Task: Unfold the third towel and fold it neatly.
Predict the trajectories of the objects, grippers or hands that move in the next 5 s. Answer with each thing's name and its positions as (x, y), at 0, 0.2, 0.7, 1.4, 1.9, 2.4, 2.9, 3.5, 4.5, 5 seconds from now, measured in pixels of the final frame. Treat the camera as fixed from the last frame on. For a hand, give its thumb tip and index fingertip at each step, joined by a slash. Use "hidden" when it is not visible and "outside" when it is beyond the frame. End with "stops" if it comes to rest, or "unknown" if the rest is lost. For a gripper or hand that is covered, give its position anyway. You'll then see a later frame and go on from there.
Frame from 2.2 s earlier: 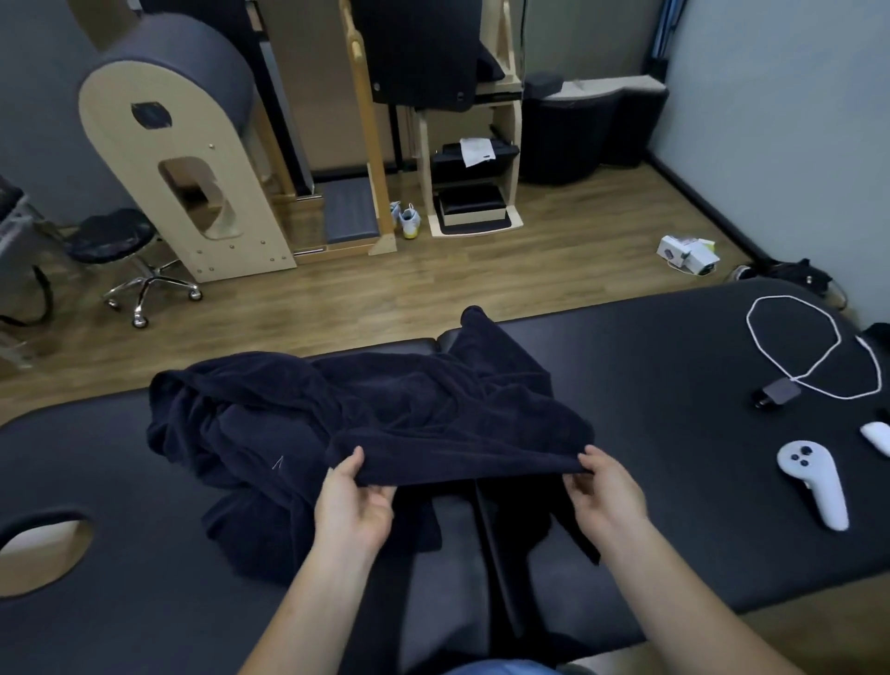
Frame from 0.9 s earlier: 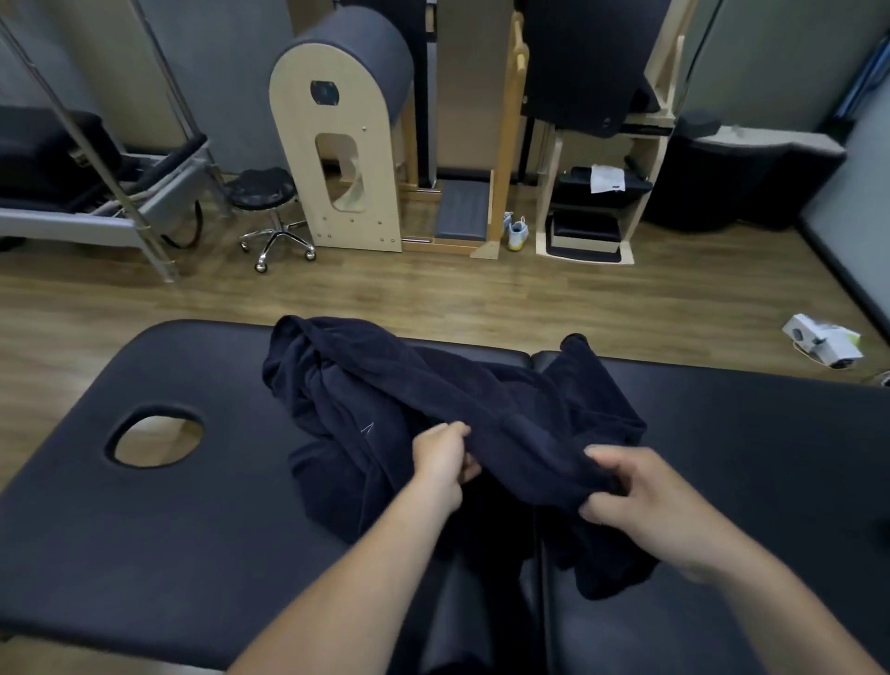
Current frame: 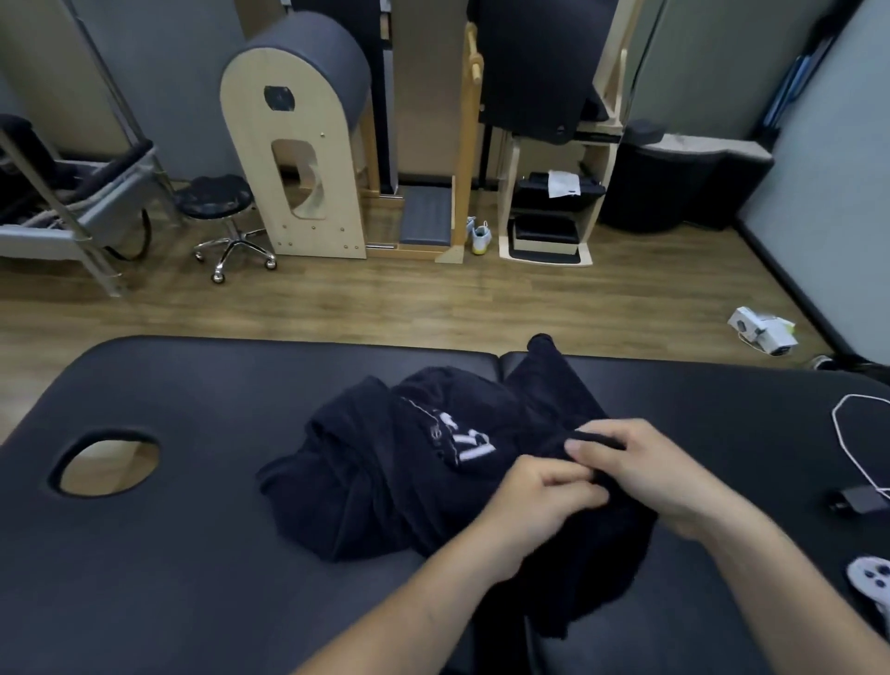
dark navy towel with white logo: (459, 473) (444, 472) (540, 444) (477, 458) (494, 474) (493, 467) (494, 463) (500, 447) (537, 510) (585, 474)
left hand: (607, 497)/(611, 504) (506, 459)/(524, 470) (359, 342)/(355, 338) (538, 464)/(522, 477) (502, 473)/(513, 483) (514, 492)/(525, 508) (546, 499)/(525, 542) (566, 485)/(575, 473) (577, 410)/(597, 403) (654, 275)/(650, 300)
right hand: (561, 446)/(578, 472) (541, 444)/(531, 458) (745, 343)/(733, 334) (532, 517)/(556, 537) (535, 516)/(529, 549) (584, 498)/(573, 498) (555, 495)/(552, 495) (562, 479)/(548, 461) (591, 423)/(588, 417) (664, 261)/(669, 269)

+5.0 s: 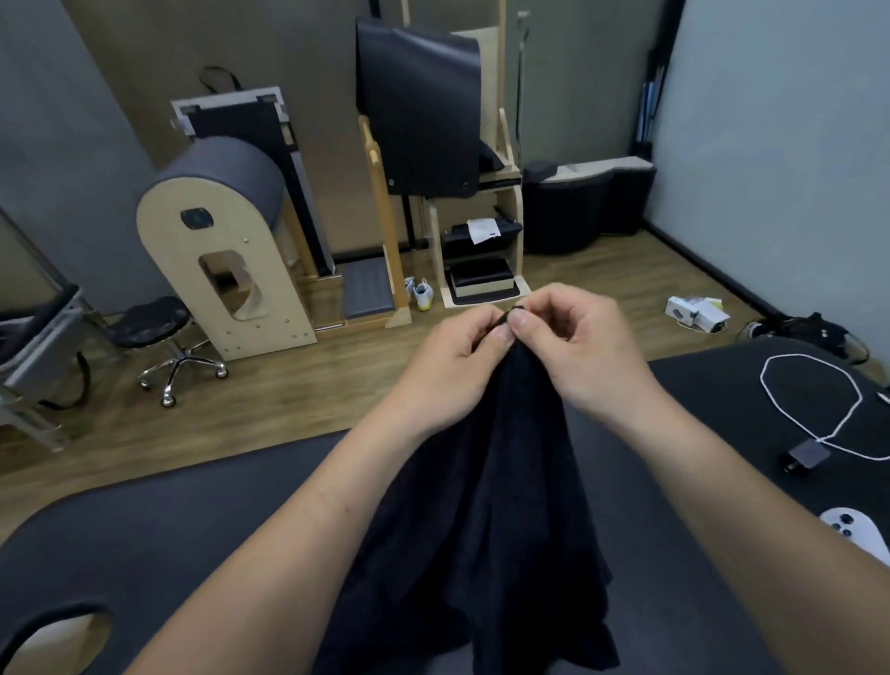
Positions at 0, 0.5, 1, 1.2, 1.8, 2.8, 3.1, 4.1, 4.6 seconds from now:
dark navy towel with white logo: (494, 529) (413, 368) (281, 269) (269, 312) (303, 268) (312, 240) (297, 219) (236, 246) (304, 223)
left hand: (509, 327)/(512, 350) outside outside outside outside outside outside outside outside
right hand: (509, 316)/(510, 325) (472, 337)/(473, 342) (594, 244)/(589, 246) (637, 235)/(627, 244) (311, 154)/(311, 149) (374, 248)/(357, 205) (330, 389)/(329, 383) (769, 30)/(751, 28) (312, 118)/(322, 90)

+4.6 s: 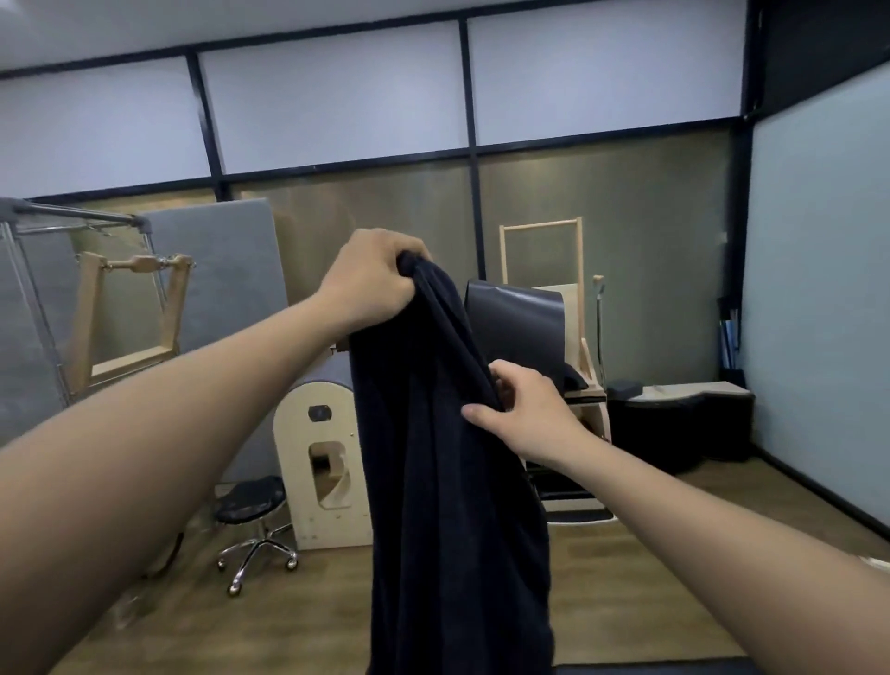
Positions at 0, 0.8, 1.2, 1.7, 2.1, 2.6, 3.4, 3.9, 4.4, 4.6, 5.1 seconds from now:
dark navy towel with white logo: (445, 487) (384, 474) (376, 476) (393, 475) (424, 458) (419, 459) (426, 465) (412, 463) (427, 454) (476, 500) (467, 558)
left hand: (401, 280)/(430, 280) (361, 224)/(391, 220) (296, 248)/(326, 244) (190, 278)/(210, 273) (219, 302)/(223, 316) (219, 293)/(222, 309) (235, 316)/(234, 330) (199, 339)/(194, 346) (244, 335)/(238, 343) (319, 369)/(290, 372) (384, 257)/(383, 288)
right hand: (460, 414)/(469, 397) (512, 494)/(516, 460) (475, 564)/(452, 555) (624, 375)/(633, 390) (687, 271)/(688, 272) (719, 302)/(678, 301) (738, 331)/(715, 347) (740, 332)/(743, 352) (709, 290)/(745, 304) (732, 316)/(738, 317) (567, 242)/(552, 232)

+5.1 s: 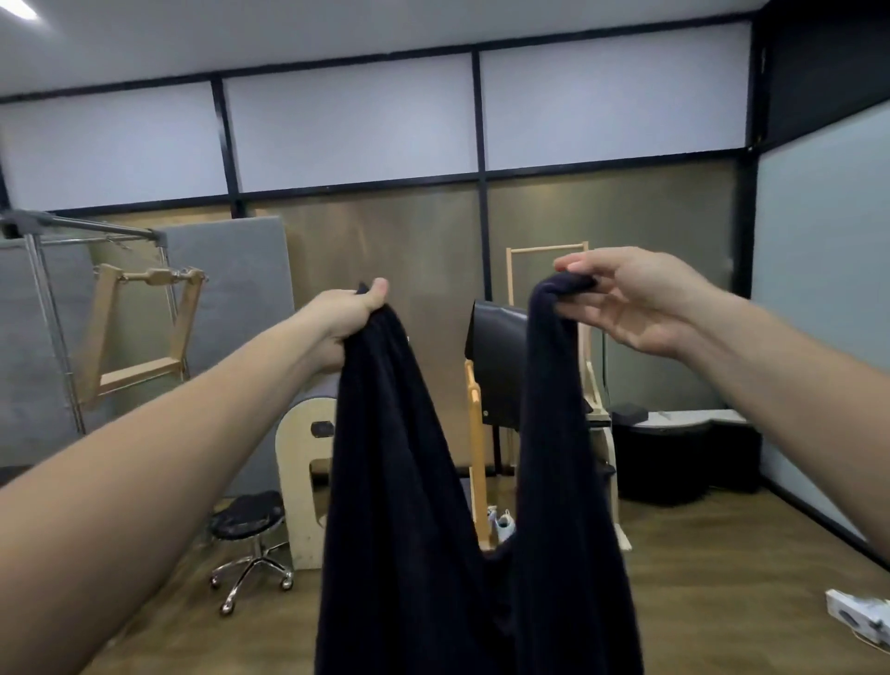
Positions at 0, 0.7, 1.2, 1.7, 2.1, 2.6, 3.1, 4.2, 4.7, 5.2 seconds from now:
dark navy towel with white logo: (466, 585) (519, 503) (510, 527) (444, 486) (455, 476) (498, 413) (462, 360) (524, 380) (520, 398) (547, 504)
left hand: (393, 281)/(391, 310) (498, 319)/(505, 313) (490, 308)/(505, 296) (381, 223)/(396, 197) (263, 295)/(273, 266) (303, 210)/(308, 177) (251, 177)/(253, 162) (317, 210)/(330, 200) (322, 250)/(337, 227) (311, 417)/(314, 401)
right hand: (570, 272)/(556, 262) (493, 306)/(508, 325) (503, 319)/(500, 322) (512, 650)/(488, 610) (609, 358)/(613, 346) (690, 234)/(719, 220) (569, 352)/(656, 303) (709, 183)/(693, 177) (667, 197)/(658, 175) (756, 367)/(734, 359)

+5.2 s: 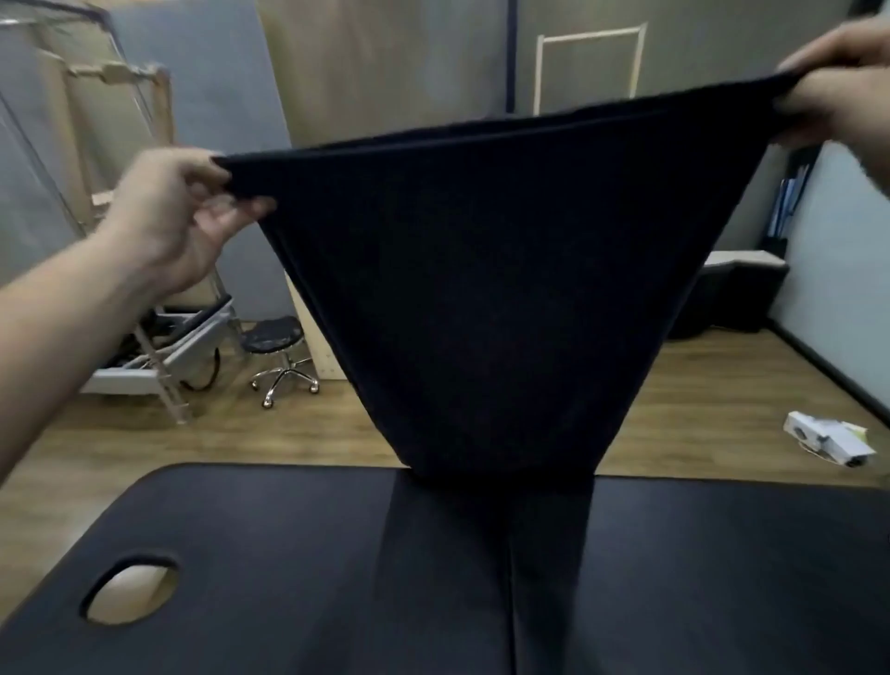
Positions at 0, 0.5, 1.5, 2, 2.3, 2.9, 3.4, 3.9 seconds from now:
dark navy towel with white logo: (501, 292) outside outside outside outside outside outside (503, 646)
left hand: (235, 190)/(228, 165) outside outside outside outside outside outside outside
right hand: (799, 126)/(773, 114) outside outside outside outside outside (631, 656)/(649, 644) outside/(623, 671)

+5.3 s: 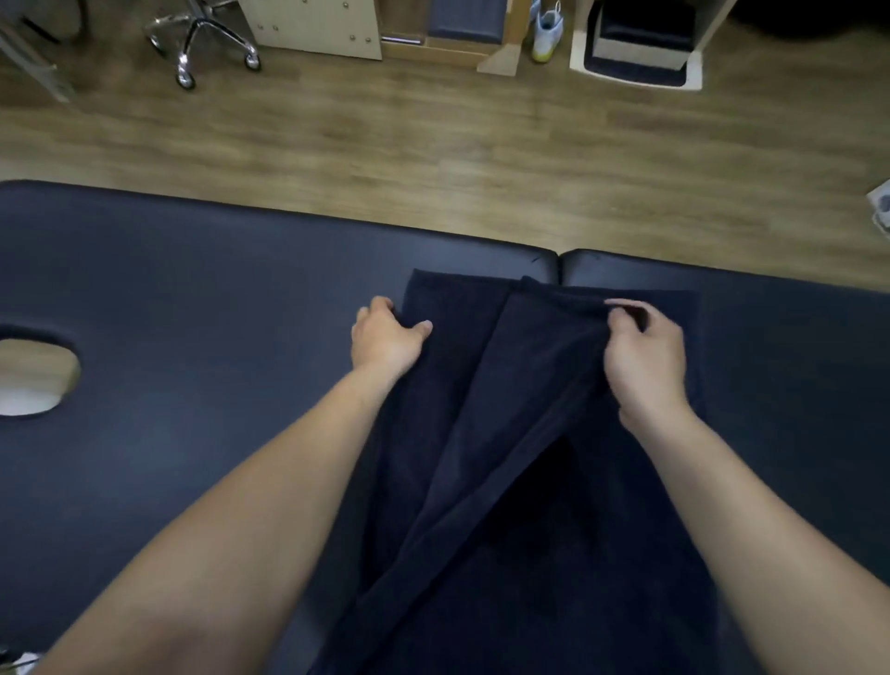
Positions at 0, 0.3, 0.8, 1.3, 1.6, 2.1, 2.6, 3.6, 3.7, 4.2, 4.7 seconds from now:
dark navy towel with white logo: (535, 487) (537, 485) (519, 450) (505, 446) (510, 452) (517, 461) (512, 457) (595, 576) (599, 598) (614, 578) (637, 560)
left hand: (426, 323)/(390, 307) (449, 292)/(438, 274) (405, 255)/(395, 245) (400, 262)/(413, 243) (424, 277)/(418, 258) (438, 290)/(449, 276) (430, 257)/(441, 246) (495, 273)/(536, 265) (487, 284)/(525, 272) (308, 235)/(346, 223) (328, 191)/(354, 191)
right hand: (618, 310)/(601, 304) (661, 327)/(633, 316) (446, 282)/(448, 281) (427, 266)/(422, 261) (435, 268)/(435, 259) (447, 272)/(443, 268) (429, 269)/(449, 270) (525, 423)/(531, 365) (576, 469)/(595, 422) outside outside

